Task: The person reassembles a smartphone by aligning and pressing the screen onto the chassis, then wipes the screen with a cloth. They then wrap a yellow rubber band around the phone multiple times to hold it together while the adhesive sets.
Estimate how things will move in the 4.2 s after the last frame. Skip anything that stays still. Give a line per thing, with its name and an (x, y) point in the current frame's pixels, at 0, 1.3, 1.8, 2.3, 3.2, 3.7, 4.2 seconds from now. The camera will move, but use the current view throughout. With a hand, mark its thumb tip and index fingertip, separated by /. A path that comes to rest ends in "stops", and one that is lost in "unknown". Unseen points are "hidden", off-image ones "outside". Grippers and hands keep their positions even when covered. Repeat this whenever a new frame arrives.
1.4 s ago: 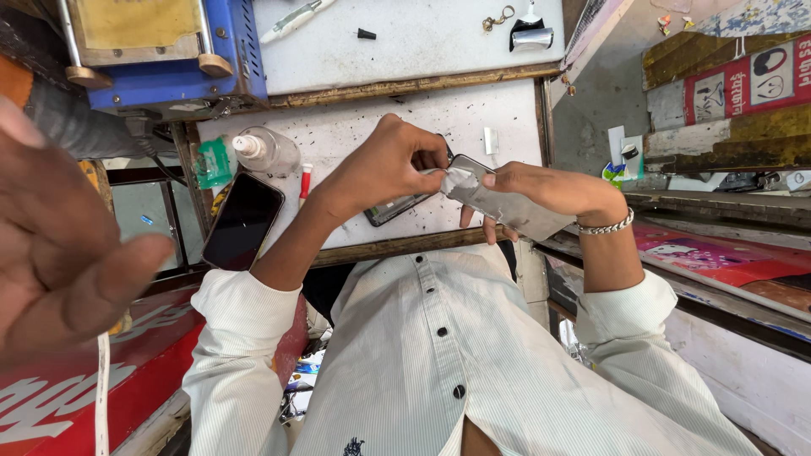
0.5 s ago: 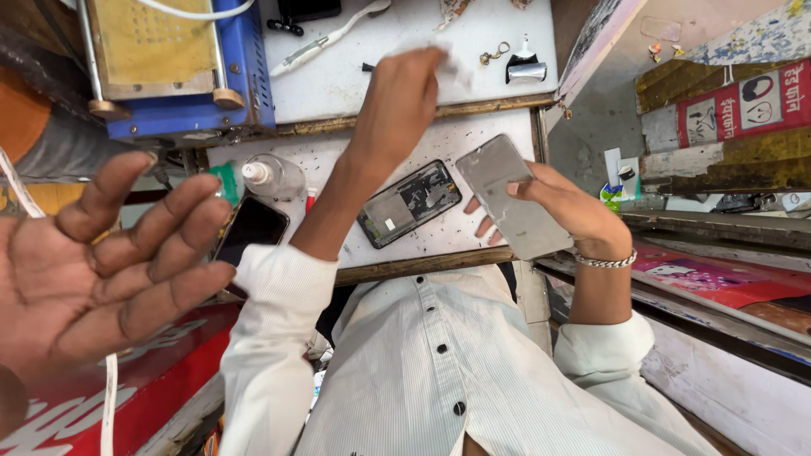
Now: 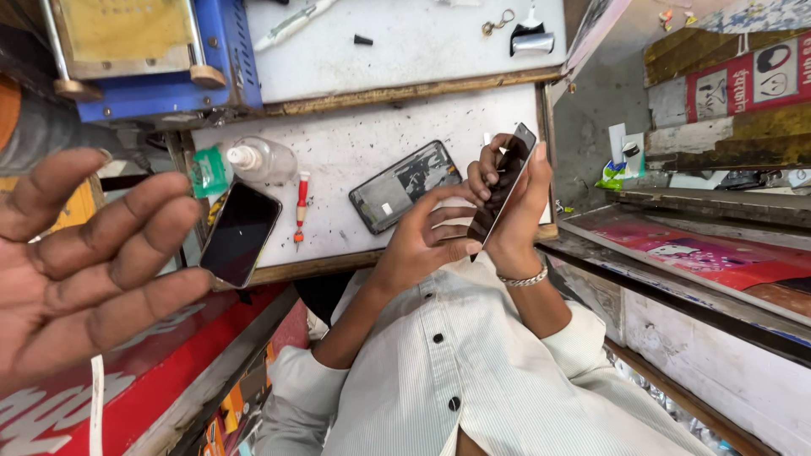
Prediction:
smartphone screen panel: (502, 190) (408, 194) (409, 195) (410, 195) (415, 188) (451, 168) (440, 192)
smartphone chassis: (404, 186) (404, 186) (404, 186) (404, 186) (406, 187) (436, 172) (424, 198)
left hand: (476, 246)/(472, 195) (390, 239)/(384, 211) (391, 240)/(385, 212) (393, 239)/(384, 210) (397, 232)/(390, 195) (403, 185)/(404, 170) (420, 167)/(418, 158)
right hand: (546, 147)/(496, 153) (449, 180)/(454, 158) (448, 181)/(453, 157) (450, 180)/(454, 155) (436, 179)/(454, 155) (480, 168)/(492, 145) (461, 178)/(463, 155)

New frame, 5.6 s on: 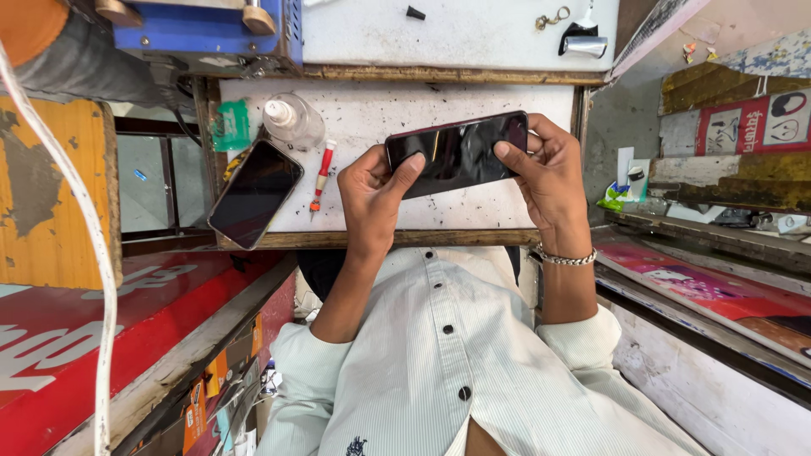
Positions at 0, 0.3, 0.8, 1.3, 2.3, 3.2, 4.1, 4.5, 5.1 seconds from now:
smartphone screen panel: (456, 155) (454, 160) (443, 162) (440, 158) (471, 143) (450, 152) (448, 149) (447, 159) (460, 144)
smartphone chassis: (456, 155) (453, 160) (441, 163) (439, 157) (466, 139) (449, 152) (447, 155) (445, 164) (459, 146)
left hand: (417, 159)/(416, 158) (427, 147)/(418, 131) (433, 142)/(431, 125) (432, 128)/(430, 109) (440, 177)/(439, 175) (435, 194)/(423, 191) (427, 157)/(417, 123) (432, 140)/(431, 122) (442, 187)/(445, 184)
right hand: (497, 148)/(505, 128) (479, 179)/(487, 138) (451, 142)/(455, 126) (448, 128)/(452, 111) (474, 102)/(477, 83) (455, 128)/(460, 108) (449, 145)/(450, 123) (446, 153)/(445, 131) (467, 114)/(467, 103)

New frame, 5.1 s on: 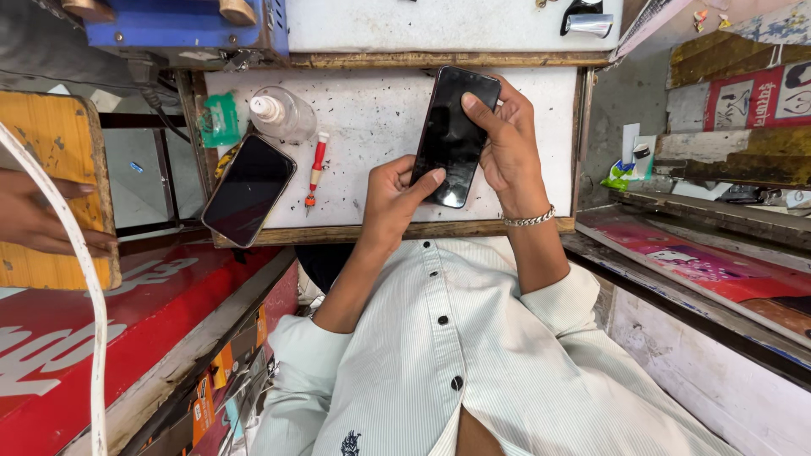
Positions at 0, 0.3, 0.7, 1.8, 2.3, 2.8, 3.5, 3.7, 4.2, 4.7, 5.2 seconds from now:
pink patterned cloth: hidden hidden hidden hidden outside (512, 122) (453, 133) (447, 133) (422, 208) (391, 190) (392, 213)
left hand: (441, 174)/(444, 171) (439, 171)/(441, 171) (436, 175)/(433, 165) (394, 141)/(399, 132) (392, 142)/(399, 130) (451, 134)/(420, 78) (429, 73)/(425, 95) (427, 99)/(425, 99) (442, 158)/(431, 143) (374, 169)/(370, 165) (373, 188)/(381, 174)
right hand: (465, 97)/(464, 86) (461, 95)/(457, 84) (450, 123)/(453, 102) unknown

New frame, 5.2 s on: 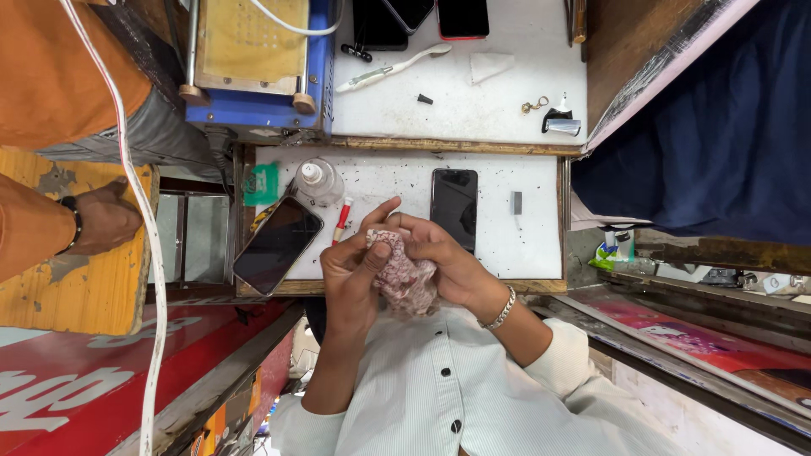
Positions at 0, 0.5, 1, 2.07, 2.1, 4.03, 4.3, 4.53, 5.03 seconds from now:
pink patterned cloth: (403, 272) (349, 273) (344, 249) (374, 213) (373, 205) (405, 206) (345, 243) (355, 223) (363, 214)
clear spray bottle: (319, 180) (313, 184) (418, 195) (415, 211) (413, 207) (550, 60) stops
left hand: (389, 249)/(396, 237) (340, 264)/(335, 253) (331, 224)/(329, 212) (373, 185)/(367, 179) (373, 183)/(366, 176) (399, 199)/(403, 182) (405, 195)/(413, 174) (421, 187)/(429, 169) (430, 206)/(441, 187)
right hand: (402, 245)/(379, 232) (300, 202)/(315, 134) (385, 201)/(411, 136) (391, 224)/(395, 159) (391, 224)/(395, 159) unknown

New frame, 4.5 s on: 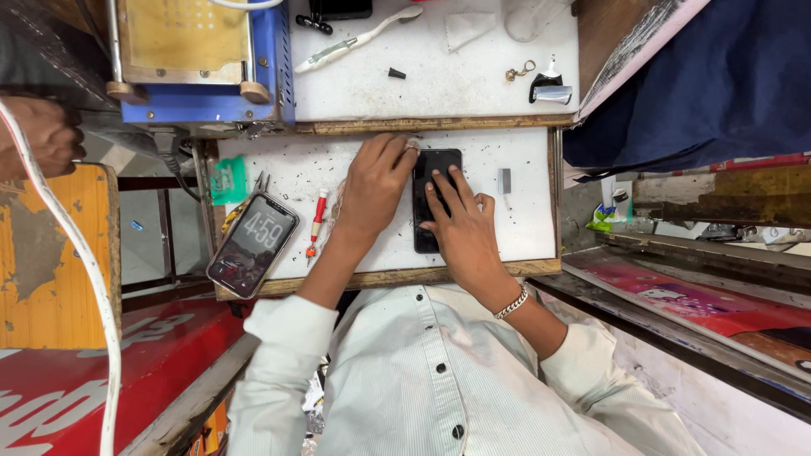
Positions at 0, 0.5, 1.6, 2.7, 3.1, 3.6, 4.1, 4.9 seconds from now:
pink patterned cloth: (337, 209) (345, 197) (343, 197) (347, 243) (343, 234) (339, 241) (343, 247) (403, 268)
left hand: (404, 165)/(411, 145) (415, 184)/(426, 163) (408, 181)/(418, 161) (409, 210)/(416, 180) (402, 200)/(411, 167) (403, 205)/(413, 172) (404, 212)/(415, 182) (399, 266)/(412, 248)
right hand: (423, 225)/(430, 187) (422, 240)/(428, 200) (422, 235)/(427, 191) (433, 230)/(428, 179) (430, 227)/(426, 175) (431, 229)/(427, 176) (433, 226)/(429, 173) (444, 220)/(426, 177)

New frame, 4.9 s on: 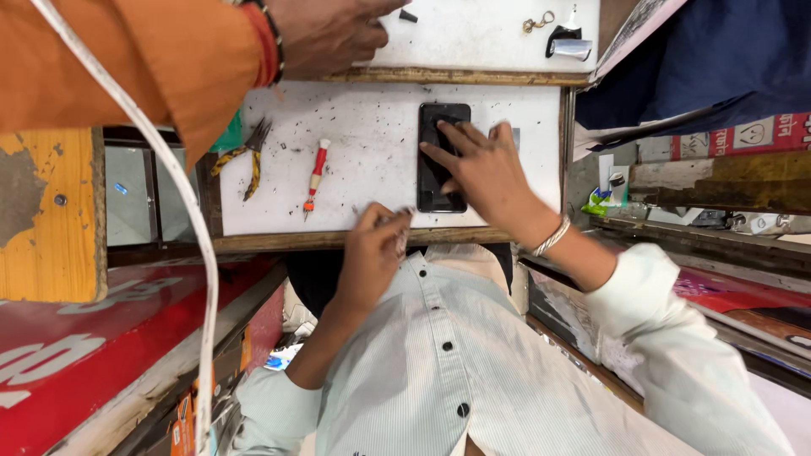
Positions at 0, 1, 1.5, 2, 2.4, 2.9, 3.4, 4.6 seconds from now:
smartphone screen panel: (444, 157) (454, 166) (464, 171) (465, 172) (464, 172) (461, 174) (460, 171) (444, 168)
smartphone chassis: (444, 157) (454, 166) (464, 171) (465, 172) (464, 172) (461, 174) (460, 171) (444, 168)
pink patterned cloth: (400, 237) (328, 244) (330, 226) (336, 222) (334, 228) (333, 225) (327, 229) (372, 201)
left hand: (396, 235)/(410, 218) (396, 157)/(406, 128) (404, 169)/(417, 141) (405, 177)/(415, 149) (401, 185)/(413, 156) (400, 183)/(412, 156) (399, 181)/(412, 153) (376, 169)/(376, 147)
right hand: (444, 191)/(428, 145) (454, 166)/(455, 123) (442, 187)/(431, 150) (435, 186)/(430, 145) (431, 188)/(429, 146) (428, 189)/(425, 145) (426, 187)/(424, 143) (435, 141)/(484, 90)

